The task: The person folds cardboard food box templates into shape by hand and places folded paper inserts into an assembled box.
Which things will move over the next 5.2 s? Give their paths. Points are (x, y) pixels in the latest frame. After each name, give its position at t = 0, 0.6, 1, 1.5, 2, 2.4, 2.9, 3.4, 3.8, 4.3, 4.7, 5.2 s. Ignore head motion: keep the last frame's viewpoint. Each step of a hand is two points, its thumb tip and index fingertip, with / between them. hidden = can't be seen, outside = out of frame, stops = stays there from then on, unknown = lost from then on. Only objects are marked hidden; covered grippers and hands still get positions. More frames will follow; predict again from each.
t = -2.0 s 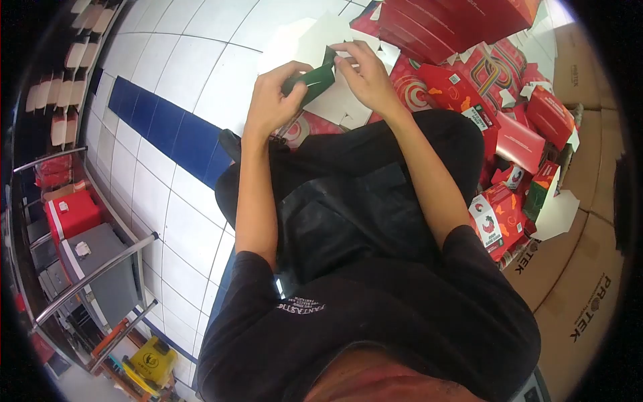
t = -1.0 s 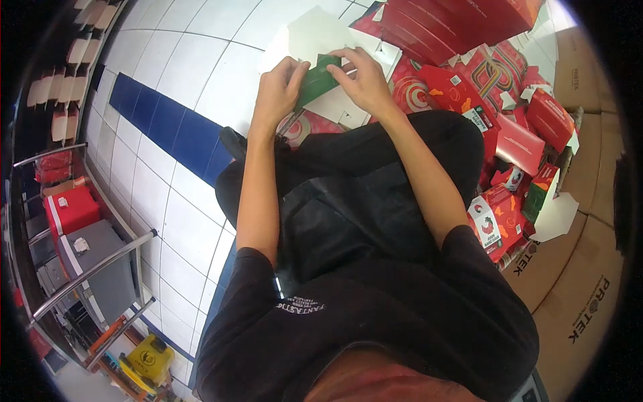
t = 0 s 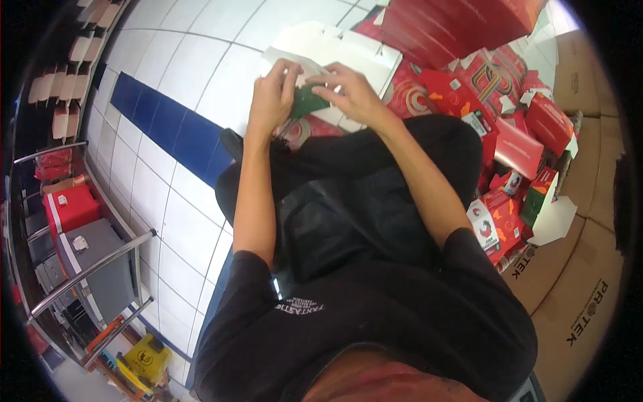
red and green cardboard food box: (306, 90) (283, 73) (279, 77) (281, 78) (278, 85) (277, 87) (280, 87) (250, 96) (224, 103) (475, 89) (534, 201) (380, 137)
left hand: (296, 69)/(296, 73) (227, 161)/(223, 157) (304, 330)/(302, 328) (316, 340)/(314, 334) (326, 343)/(324, 336) (327, 345)/(325, 337) (327, 344)/(324, 334) (260, 216)/(227, 191) (181, 124)/(194, 106) (462, 150)/(481, 121) (501, 204)/(529, 175) (385, 135)/(337, 93)
right hand: (316, 93)/(310, 80) (313, 96)/(316, 57) (311, 97)/(316, 56) (313, 96)/(318, 57) (310, 100)/(313, 62) (309, 100)/(314, 62) (311, 99)/(314, 63) (303, 108)/(301, 71) (296, 119)/(301, 72) (293, 281)/(276, 279) (308, 285)/(296, 285) (290, 265)/(288, 271)

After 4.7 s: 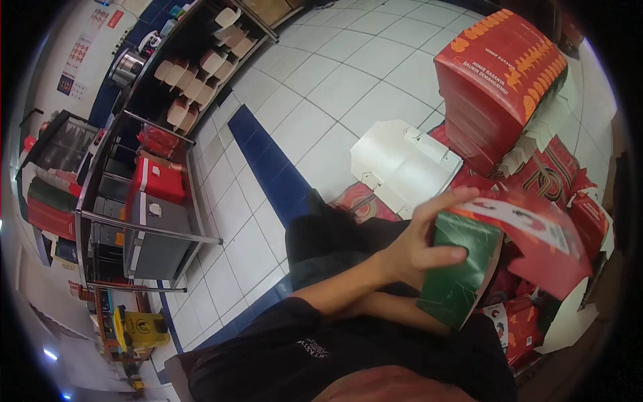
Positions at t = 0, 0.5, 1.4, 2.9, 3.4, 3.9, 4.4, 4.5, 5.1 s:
red and green cardboard food box: (482, 261) (387, 209) (341, 226) (323, 241) (334, 246) (336, 249) (354, 258) (354, 258) (310, 240)
red and green cardboard food box: (497, 208) (497, 208) (535, 224) (379, 226) (378, 235) (372, 239) (381, 252) (381, 251) (331, 229)
left hand: (460, 267)/(459, 230) (393, 210)/(363, 177) (298, 213)/(316, 201) (350, 278)/(310, 222) (355, 279)/(319, 224) (358, 279)/(325, 227) (364, 285)/(343, 240) (364, 285)/(344, 240) (311, 261)/(271, 219)
right hand: (321, 322)/(312, 320) (316, 302)/(312, 307) (545, 237)/(551, 231) (363, 246)/(372, 217) (357, 248)/(364, 231) (356, 250)/(357, 230) (372, 240)/(367, 231) (370, 239)/(364, 231) (399, 230)/(395, 223)

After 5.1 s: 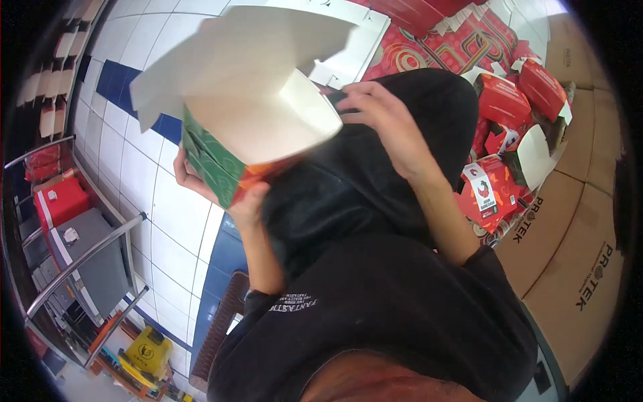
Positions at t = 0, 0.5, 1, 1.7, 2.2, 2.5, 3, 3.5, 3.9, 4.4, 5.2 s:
red and green cardboard food box: (246, 151) (274, 161) (288, 158) (286, 170) (313, 191) (329, 197) (321, 171) (316, 134) (319, 131) (311, 127) (253, 171)
red and green cardboard food box: (263, 126) (300, 143) (313, 141) (318, 150) (349, 170) (363, 184) (352, 158) (338, 121) (337, 117) (333, 111) (264, 142)
red and green cardboard food box: (501, 100) (501, 100) (501, 100) (501, 100) (501, 100) (501, 100) (501, 100) (501, 100) (501, 100) (512, 107) (434, 96)
left hand: (264, 181)/(177, 152) (319, 197)/(214, 146) (327, 190)/(235, 139) (323, 151)/(258, 102) (319, 162)/(271, 118) (301, 147)/(290, 108) (331, 166)/(286, 113) (344, 176)/(275, 105) (344, 171)/(265, 103) (336, 168)/(257, 103) (278, 186)/(206, 136)
right hand: (368, 93)/(353, 88) (337, 115)/(327, 112) (346, 113)/(334, 110) (352, 114)/(337, 110) (347, 122)/(336, 117) (354, 129)/(342, 120) (349, 120)/(340, 111) (361, 112)/(340, 104) (404, 99)/(394, 84) (479, 75)/(486, 68) (443, 135)/(449, 114)

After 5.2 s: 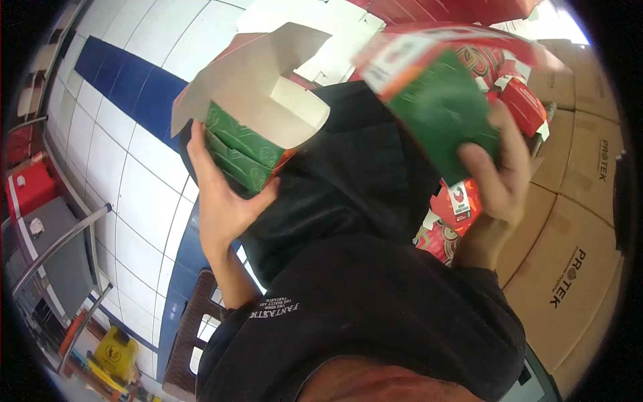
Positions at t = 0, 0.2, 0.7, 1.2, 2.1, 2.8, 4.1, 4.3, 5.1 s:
red and green cardboard food box: (246, 161) (256, 158) (268, 160) (277, 155) (283, 165) (270, 139) (264, 153) (270, 159) (281, 159)
red and green cardboard food box: (261, 131) (271, 133) (282, 139) (290, 139) (298, 153) (280, 128) (275, 139) (282, 146) (293, 148)
red and green cardboard food box: (442, 106) (344, 83) (315, 100) (312, 115) (316, 141) (296, 109) (289, 120) (297, 127) (308, 133)
red and green cardboard food box: (505, 168) (505, 168) (505, 168) (505, 168) (505, 168) (514, 165) (345, 85) (338, 98) (340, 108)
left hand: (271, 179)/(199, 117) (279, 181)/(215, 116) (285, 179)/(235, 109) (310, 168)/(251, 108) (309, 185)/(257, 120) (303, 166)/(243, 115) (301, 169)/(234, 115) (303, 177)/(243, 119) (322, 172)/(263, 116)
right hand: (455, 142)/(462, 125) (356, 111)/(359, 92) (321, 121)/(323, 96) (313, 132)/(315, 113) (334, 97)/(331, 83) (513, 126)/(520, 122) (383, 147)/(377, 127) (358, 139)/(353, 116) (344, 142)/(347, 132)

